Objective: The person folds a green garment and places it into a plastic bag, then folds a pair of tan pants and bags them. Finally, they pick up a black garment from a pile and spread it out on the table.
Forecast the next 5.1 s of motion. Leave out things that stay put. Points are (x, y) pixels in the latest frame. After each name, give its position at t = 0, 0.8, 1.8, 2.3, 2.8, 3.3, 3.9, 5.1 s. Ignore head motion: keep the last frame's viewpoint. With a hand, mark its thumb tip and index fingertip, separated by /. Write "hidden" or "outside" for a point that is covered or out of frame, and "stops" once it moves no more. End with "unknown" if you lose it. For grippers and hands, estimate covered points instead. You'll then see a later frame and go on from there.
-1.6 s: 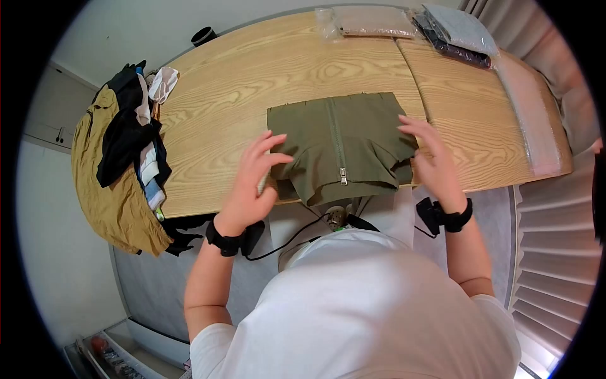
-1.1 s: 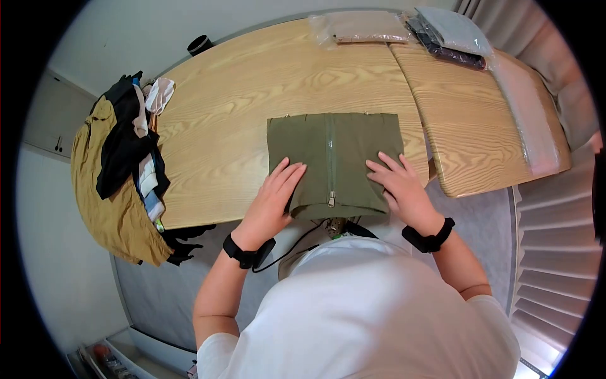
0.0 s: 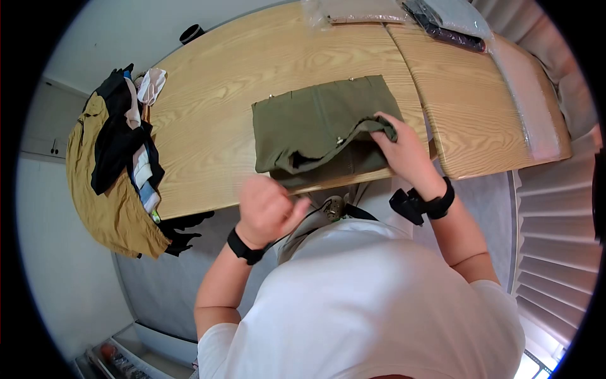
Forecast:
olive green zippered garment: (325, 125) (330, 135) (337, 116) (337, 116) (337, 116) (337, 116) (345, 100) (369, 102)
clear plastic bag: (526, 99) (526, 99) (538, 96) (535, 96) (544, 80) (362, 72) (252, 96) (286, 112)
left hand: (302, 200)/(284, 205) (308, 178)/(311, 145) (326, 169)/(324, 130) (328, 168)/(325, 128) unknown
right hand: (372, 130)/(373, 115) (376, 179)/(362, 165) (527, 106)/(530, 111) (531, 106)/(532, 109) (528, 62)/(528, 67) (288, 86)/(295, 89) (204, 126)/(213, 130) (409, 100)/(392, 93)

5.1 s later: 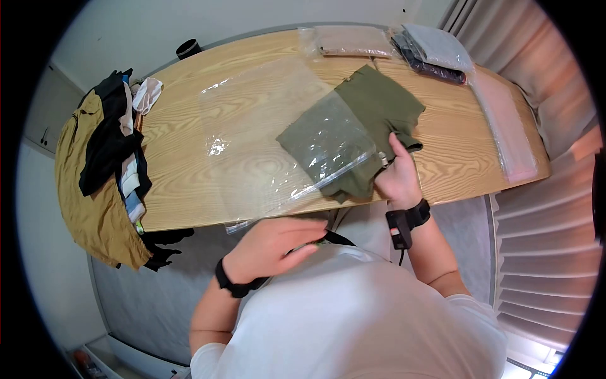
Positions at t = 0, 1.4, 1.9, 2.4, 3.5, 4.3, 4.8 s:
olive green zippered garment: (352, 133) (368, 195) (365, 198) (363, 200) (338, 159) (328, 156) (326, 154)
clear plastic bag: (279, 137) (271, 126) (268, 122) (265, 120) (261, 116) (260, 116) (249, 120)
left hand: (304, 244)/(321, 221) (304, 190)/(300, 163) (299, 186)/(292, 159) (299, 184)/(296, 157) (273, 193)/(278, 151) (257, 187)/(253, 192) (261, 182)/(257, 196)
right hand: (390, 131)/(375, 125) (405, 181)/(383, 182) (399, 184)/(382, 186) (397, 184)/(379, 185) (379, 147)/(354, 150) (355, 161)/(344, 165) (352, 162)/(348, 159)

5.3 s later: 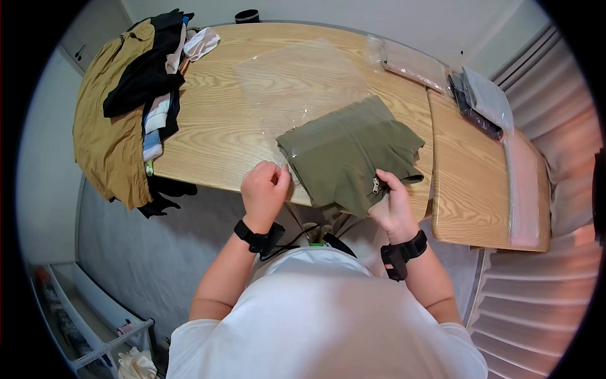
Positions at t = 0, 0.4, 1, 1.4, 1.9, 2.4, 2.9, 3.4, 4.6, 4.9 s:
olive green zippered garment: (351, 153) (340, 148) (323, 125) (326, 129) (313, 142) (302, 112) (293, 75) (342, 140) stops
clear plastic bag: (308, 99) (311, 97) (304, 93) (308, 94) (304, 107) (301, 112) (295, 109) (290, 112) (337, 173) (338, 176)
left hand: (288, 168)/(278, 178) (358, 216)/(353, 197) (356, 203)/(336, 171) (347, 207)/(332, 180) (336, 210)/(324, 187) (339, 208)/(321, 170) (325, 217)/(316, 181) (287, 221)/(288, 205) (258, 171)/(261, 161) (273, 197)/(292, 176)
right hand: (379, 167)/(363, 162) (360, 162)/(345, 158) (337, 139)/(322, 138) (339, 146)/(329, 142) (325, 162)/(316, 156) (311, 124)/(302, 126) (292, 85)/(287, 87) (289, 144)/(283, 147) (418, 199)/(421, 182) (406, 201)/(403, 183)

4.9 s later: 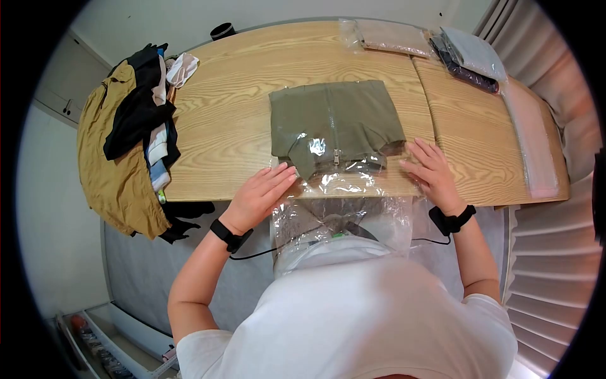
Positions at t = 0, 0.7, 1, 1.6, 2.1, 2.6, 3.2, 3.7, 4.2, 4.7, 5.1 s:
olive green zippered garment: (334, 127) (334, 127) (336, 131) (329, 132) (328, 126) (328, 126) (328, 126) (328, 126) (328, 126) (329, 130) (329, 139)
clear plastic bag: (338, 163) (336, 134) (340, 130) (332, 128) (326, 122) (327, 130) (327, 130) (328, 134) (331, 132) (329, 129) (328, 140)
left hand: (280, 197)/(293, 172) (268, 162)/(278, 170) (266, 151)/(275, 169) (267, 152)/(275, 167) (315, 139)/(310, 114) (321, 151)/(316, 118) (318, 157)/(317, 121) unknown
right hand: (413, 173)/(405, 156) (414, 151)/(408, 157) (412, 142)/(407, 156) (374, 142)/(377, 121) (328, 142)/(326, 116) (337, 141)/(327, 119) (340, 144)/(332, 117) (352, 148)/(348, 118) (359, 146)/(352, 115) (385, 167)/(379, 142) (402, 183)/(402, 141)

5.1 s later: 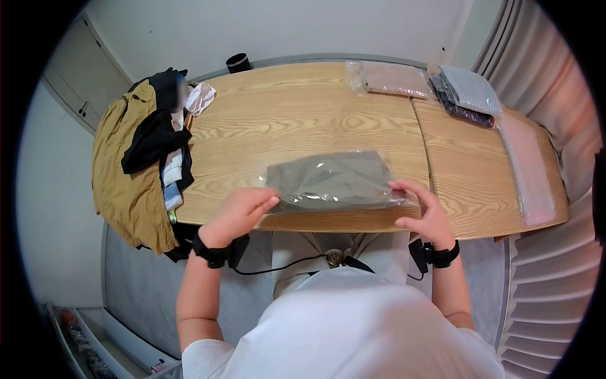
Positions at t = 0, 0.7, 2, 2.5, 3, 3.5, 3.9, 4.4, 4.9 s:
olive green zippered garment: (329, 180) (315, 161) (338, 184) (338, 184) (336, 184) (343, 181) (347, 177) (349, 172) (355, 156)
clear plastic bag: (329, 180) (315, 158) (338, 183) (338, 183) (336, 184) (343, 181) (347, 177) (349, 172) (355, 156)
left hand: (276, 198)/(276, 195) (269, 182)/(271, 174) unknown
right hand: (393, 219)/(394, 181) (369, 172)/(370, 164) (346, 205)/(340, 178) (350, 215)/(347, 179) (383, 218)/(384, 170) (392, 204)/(397, 162) (397, 195)/(412, 166) (385, 190)/(367, 189) (385, 147)/(378, 141)

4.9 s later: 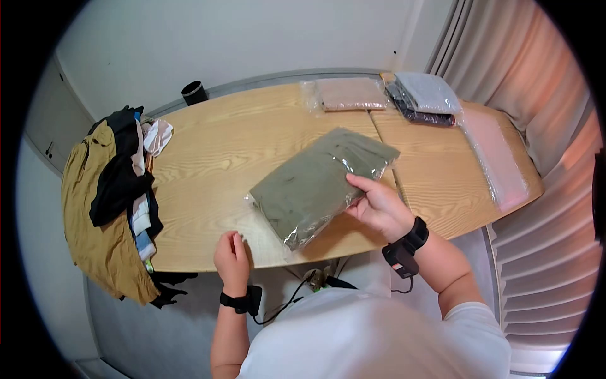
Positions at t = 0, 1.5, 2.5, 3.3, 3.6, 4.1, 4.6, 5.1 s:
olive green zippered garment: (320, 185) (347, 87) stops
clear plastic bag: (320, 185) (347, 87) stops
tan pants: (94, 232) (94, 232) (94, 232) (81, 221) (83, 220) (97, 236) (222, 245) (211, 251)
black garment: (119, 180) (119, 180) (123, 168) (133, 178) stops
left hand: (237, 234)/(238, 232) (245, 240)/(246, 236) (110, 190)/(105, 184) (100, 207)/(102, 212) (96, 206)/(101, 210) (123, 178)/(137, 178) (281, 259)/(284, 261) (236, 223)/(215, 204)
right hand: (350, 172)/(342, 166) (341, 128)/(338, 128) (349, 209)/(346, 204) (347, 211)/(345, 206) (348, 212)/(346, 206) (336, 213)/(330, 213) (299, 239)/(288, 229) (267, 275)/(250, 257)

